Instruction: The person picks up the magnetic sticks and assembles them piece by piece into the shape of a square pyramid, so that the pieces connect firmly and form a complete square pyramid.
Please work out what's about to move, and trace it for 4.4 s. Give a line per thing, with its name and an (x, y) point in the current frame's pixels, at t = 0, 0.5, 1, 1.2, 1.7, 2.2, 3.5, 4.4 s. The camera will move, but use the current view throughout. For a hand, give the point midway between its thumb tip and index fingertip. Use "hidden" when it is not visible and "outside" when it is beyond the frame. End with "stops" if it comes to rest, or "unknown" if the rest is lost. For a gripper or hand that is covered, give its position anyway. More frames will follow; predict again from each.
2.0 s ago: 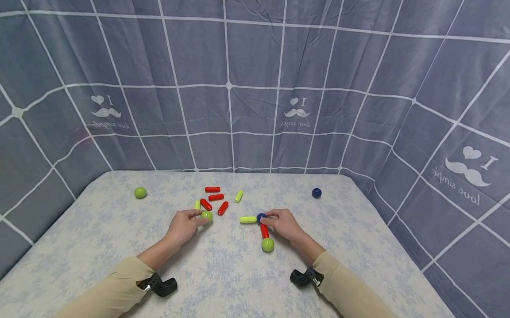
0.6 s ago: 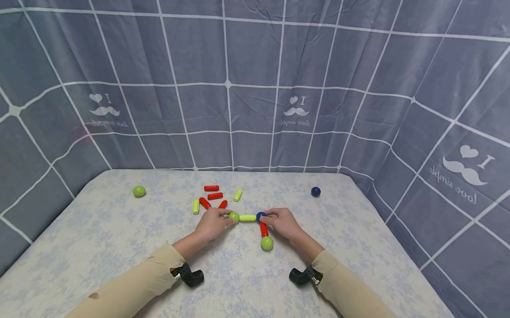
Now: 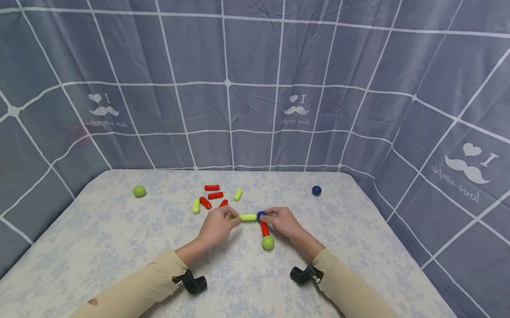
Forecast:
green magnetic ball: (233, 216) (234, 218) (237, 216) (241, 212) (257, 209) (266, 211) stops
dark blue magnetic ball: (262, 216) (262, 217) (264, 217) (267, 220) (272, 227) (271, 233) stops
lime green magnetic stick: (249, 217) (249, 217) (251, 217) (254, 216) (264, 218) (268, 222) stops
red magnetic stick: (265, 229) (265, 229) (265, 230) (264, 232) (261, 236) stops
green magnetic ball: (268, 242) (268, 244) (267, 245) (260, 246) (249, 244) (244, 240) stops
left hand: (238, 220) (262, 245) (263, 248) (260, 248) (251, 246) (245, 242) (244, 240) (241, 204)
right hand: (258, 216) (258, 216) (260, 217) (263, 220) (270, 230) (270, 236) (261, 210) (262, 210)

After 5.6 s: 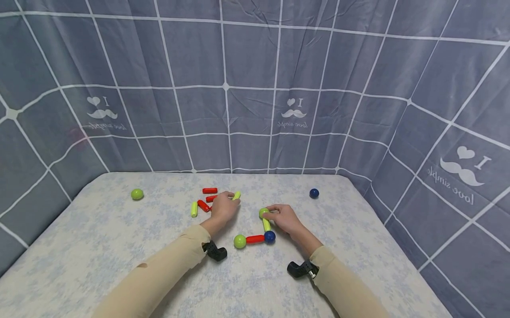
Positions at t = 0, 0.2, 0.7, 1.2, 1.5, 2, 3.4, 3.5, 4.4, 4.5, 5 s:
lime green magnetic stick: (237, 196) (237, 196) (238, 197) (239, 199) (240, 201) (245, 207) (251, 214) stops
left hand: (234, 198) (233, 198) (234, 199) (234, 201) (234, 204) (239, 210) (242, 211) (238, 210) (192, 200) (187, 199) (158, 191)

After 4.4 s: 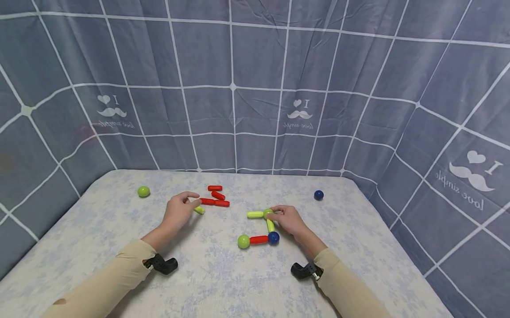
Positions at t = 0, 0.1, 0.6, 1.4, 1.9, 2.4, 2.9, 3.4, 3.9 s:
green magnetic ball: (143, 192) (143, 192) (143, 192) (144, 191) (144, 192) (148, 191) (159, 191) (174, 193) (191, 197)
left hand: (197, 199) (192, 198) (164, 189) (140, 189) (137, 191) (140, 192) (153, 192) (169, 193) (186, 196)

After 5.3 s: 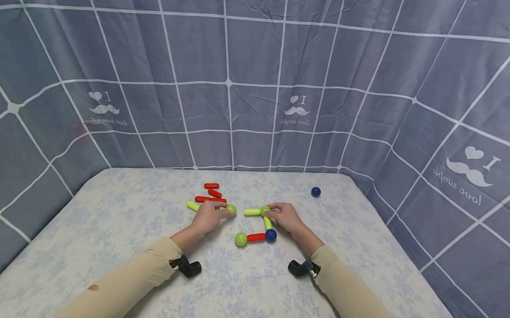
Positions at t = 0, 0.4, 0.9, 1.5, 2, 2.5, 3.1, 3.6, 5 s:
red magnetic stick: (220, 201) (220, 201) (220, 201) (220, 201) (220, 202) (222, 202) (225, 204) (227, 207) (225, 213)
left hand: (228, 210) (234, 213) (237, 213) (231, 207) (211, 199) (214, 202) (218, 208) (219, 213) (223, 215)

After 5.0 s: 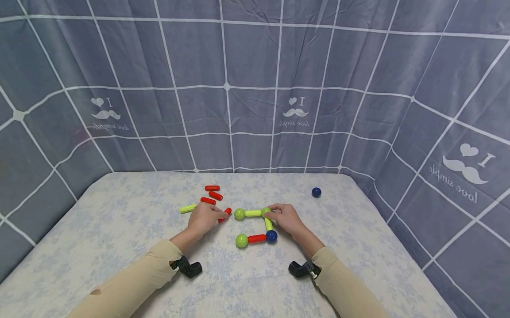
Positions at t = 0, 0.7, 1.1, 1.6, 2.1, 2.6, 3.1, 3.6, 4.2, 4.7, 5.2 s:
red magnetic stick: (226, 215) (229, 222) (233, 224) (236, 223) stops
left hand: (223, 217) (227, 225) (231, 228) (232, 226) (232, 227) (233, 229) (235, 229) (235, 231) (232, 226) (214, 214) (193, 206)

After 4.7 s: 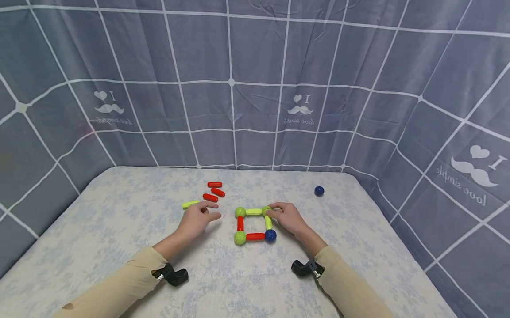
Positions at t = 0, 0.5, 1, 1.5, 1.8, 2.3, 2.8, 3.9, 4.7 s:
lime green magnetic stick: (190, 204) (191, 203) (191, 204) (191, 204) (193, 203) (196, 204) (204, 207) (220, 216) (238, 224)
left hand: (216, 211) (195, 203) (192, 202) (191, 204) (193, 204) (196, 202) (202, 205) (220, 214) (238, 222)

